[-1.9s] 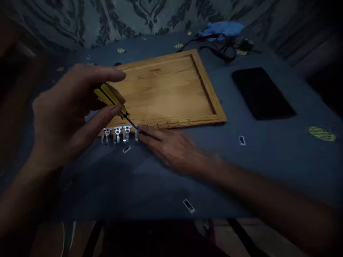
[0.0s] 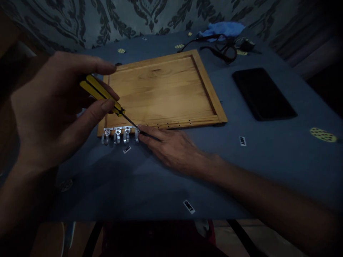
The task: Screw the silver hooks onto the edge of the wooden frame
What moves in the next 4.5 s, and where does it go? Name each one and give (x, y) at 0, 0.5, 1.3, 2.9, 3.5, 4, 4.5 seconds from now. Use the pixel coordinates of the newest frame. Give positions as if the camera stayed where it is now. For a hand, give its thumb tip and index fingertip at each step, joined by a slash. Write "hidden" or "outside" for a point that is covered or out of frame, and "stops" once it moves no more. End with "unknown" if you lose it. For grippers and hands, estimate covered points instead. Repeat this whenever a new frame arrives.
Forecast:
yellow and black screwdriver: (107, 99) (113, 103) (115, 102) (113, 101) (111, 101) (115, 105) (114, 104)
left hand: (120, 111)/(113, 67) (122, 115)/(125, 74) (128, 111)/(135, 72) (124, 107)/(117, 74) (121, 105)/(126, 72) (131, 109)/(122, 89) (124, 111)/(126, 79)

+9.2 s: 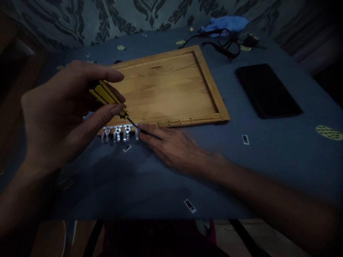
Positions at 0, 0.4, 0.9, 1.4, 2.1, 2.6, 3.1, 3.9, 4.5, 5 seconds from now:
yellow and black screwdriver: hidden (113, 102) (117, 104) (118, 103) (119, 105) (117, 103) (115, 100) (117, 104) (120, 104) (121, 104)

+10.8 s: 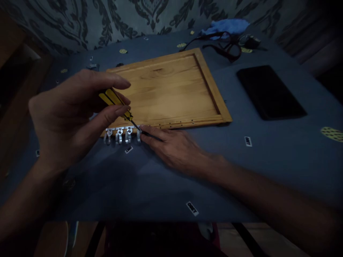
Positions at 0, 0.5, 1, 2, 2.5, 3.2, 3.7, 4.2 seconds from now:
yellow and black screwdriver: (119, 105) (121, 107) (120, 106) (122, 109) (113, 103) (103, 95) (108, 96) (112, 99)
left hand: (133, 111)/(132, 84) (134, 114)/(136, 82) (129, 114)/(140, 80) (127, 114)/(141, 88) unknown
right hand: (154, 144)/(136, 135) (154, 144)/(136, 134) (155, 144)/(136, 135) (154, 144)/(136, 135) (154, 144)/(136, 134) (154, 143)/(141, 138) stops

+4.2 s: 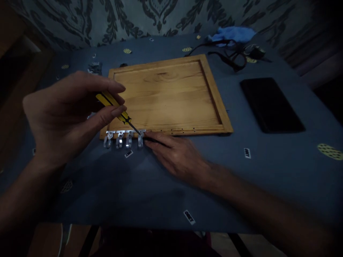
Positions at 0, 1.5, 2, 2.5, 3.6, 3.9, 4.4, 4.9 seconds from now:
yellow and black screwdriver: (118, 110) hidden hidden (100, 97) (138, 92) stops
right hand: (155, 149)/(143, 143) (157, 148)/(144, 142) (156, 147)/(145, 141) (154, 147)/(144, 141) (168, 130)/(158, 124) (168, 132)/(157, 128) stops

